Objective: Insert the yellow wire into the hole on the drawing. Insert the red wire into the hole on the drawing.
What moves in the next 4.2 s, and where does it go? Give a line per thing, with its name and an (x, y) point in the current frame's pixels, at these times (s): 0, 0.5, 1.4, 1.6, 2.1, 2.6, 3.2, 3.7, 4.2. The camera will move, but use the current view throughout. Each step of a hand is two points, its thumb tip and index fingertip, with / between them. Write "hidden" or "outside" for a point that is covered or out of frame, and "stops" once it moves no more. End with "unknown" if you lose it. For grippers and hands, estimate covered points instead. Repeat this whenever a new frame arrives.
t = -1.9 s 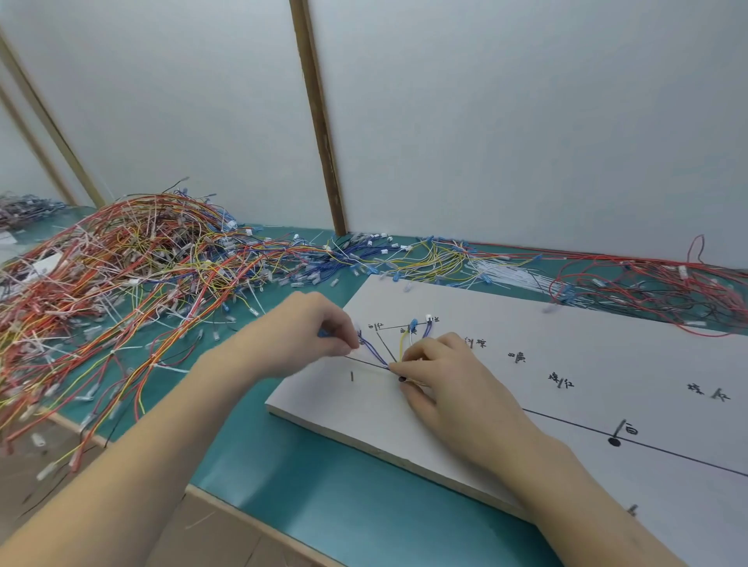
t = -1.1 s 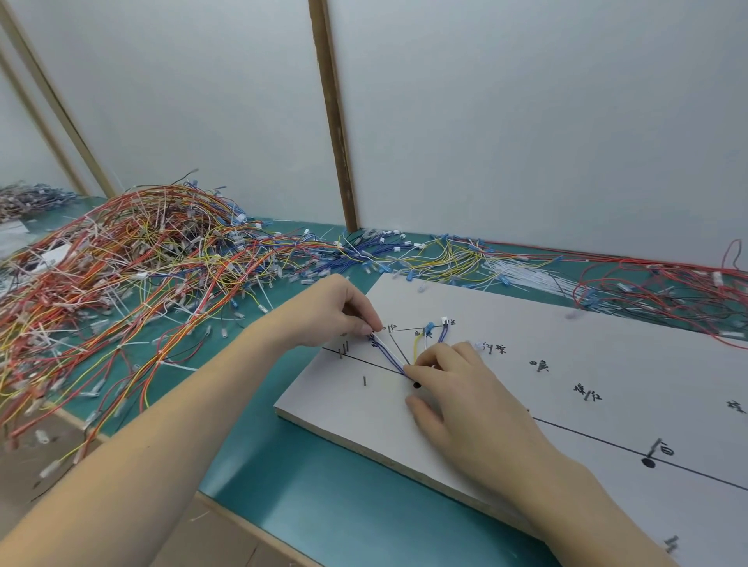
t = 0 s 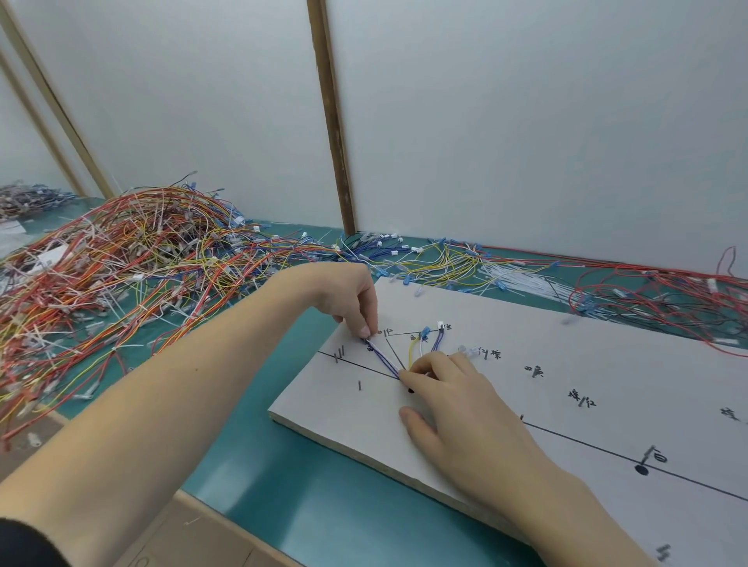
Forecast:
blue, white and yellow wire harness: (411, 355) (412, 357) (415, 356) (414, 366) (413, 369) (432, 382) stops
left hand: (365, 333)/(375, 331) (371, 336)/(372, 329) (365, 331)/(365, 317) (365, 332)/(366, 320) (367, 334)/(370, 319) (375, 351)/(383, 333) (378, 296)/(380, 290) (374, 297)/(377, 300) (376, 298)/(378, 302)
right hand: (403, 399)/(397, 378) (403, 397)/(398, 384) (418, 378)/(403, 373) (428, 375)/(410, 372) (447, 370)/(426, 363) (468, 360)/(451, 358) (540, 254)/(526, 259) (479, 254)/(475, 255) (497, 207)/(495, 211)

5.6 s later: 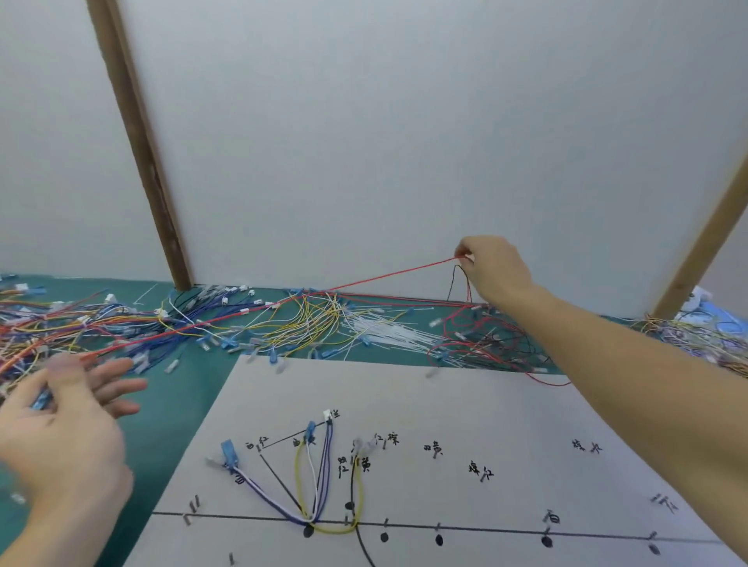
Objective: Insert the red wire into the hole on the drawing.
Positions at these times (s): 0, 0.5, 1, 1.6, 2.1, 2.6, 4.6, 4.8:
long red wire with blue connector: (386, 276) (379, 311) (351, 313) hidden hidden hidden hidden hidden
right hand: (466, 258)/(460, 258) (474, 281)/(459, 277) (412, 317)/(413, 322) unknown

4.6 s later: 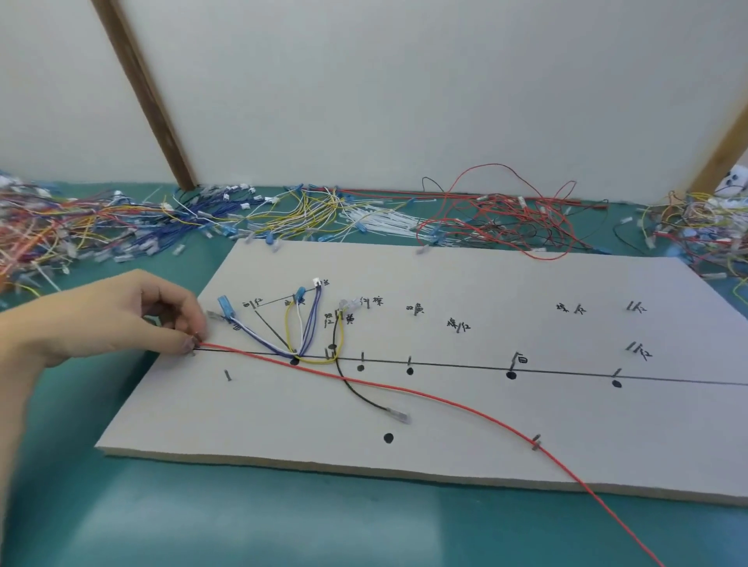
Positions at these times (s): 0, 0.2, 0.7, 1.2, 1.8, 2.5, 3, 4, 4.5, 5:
red wire with brown and black branches: hidden hidden hidden hidden hidden (470, 224) (500, 180) (488, 113) hidden hidden

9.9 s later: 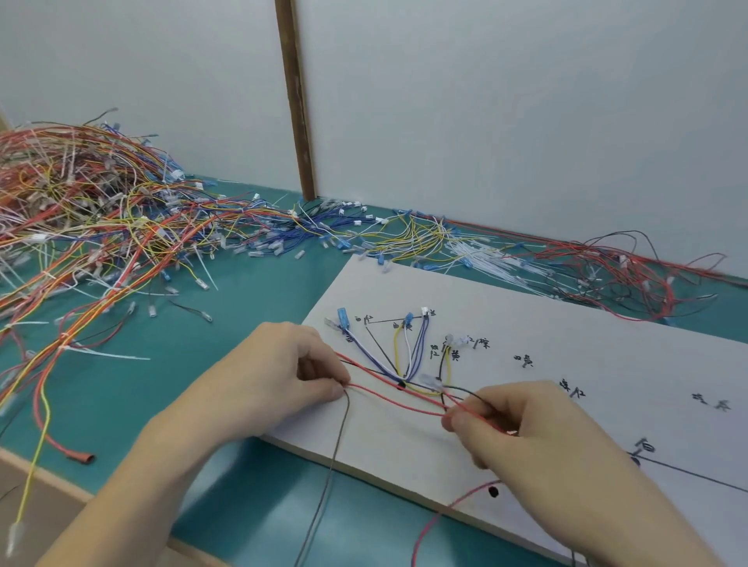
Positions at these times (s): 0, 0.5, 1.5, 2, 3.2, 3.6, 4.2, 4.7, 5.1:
red wire with brown and black branches: (444, 511) (499, 497) (507, 472) (487, 460) (469, 318) (478, 459) (444, 511) (437, 492) (506, 406)
left hand: (342, 387)/(348, 384) (358, 387)/(353, 385) (437, 393)/(437, 373) (444, 374)/(449, 372) (439, 387)/(451, 384) (439, 391)/(453, 390) (438, 391)/(452, 393) (440, 391)/(452, 392) (446, 394)/(455, 389)
right hand: (450, 413)/(443, 425) (501, 423)/(494, 420) (511, 381)/(506, 390) (504, 386)/(503, 395) (501, 356)/(510, 379) (510, 382)/(501, 378) (567, 508)/(547, 475) (483, 450)/(478, 441) (481, 329)/(487, 347)

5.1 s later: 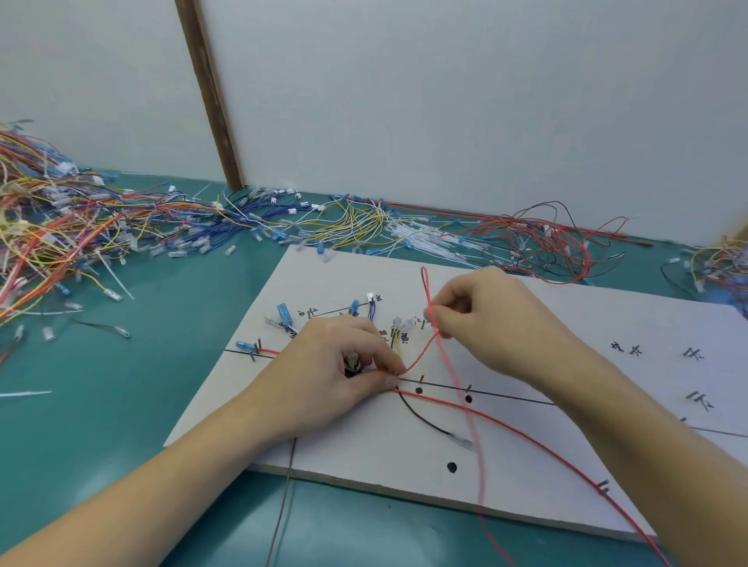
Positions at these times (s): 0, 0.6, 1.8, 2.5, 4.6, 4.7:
red wire with brown and black branches: (456, 380) (473, 329) (392, 484) (419, 472) hidden hidden
left hand: (398, 377)/(406, 371) (388, 372)/(405, 371) (375, 359)/(397, 354) (372, 341)/(399, 329) unknown
right hand: (426, 307)/(434, 324) (381, 313)/(384, 317) (398, 431)/(395, 432) (376, 410)/(368, 397) unknown

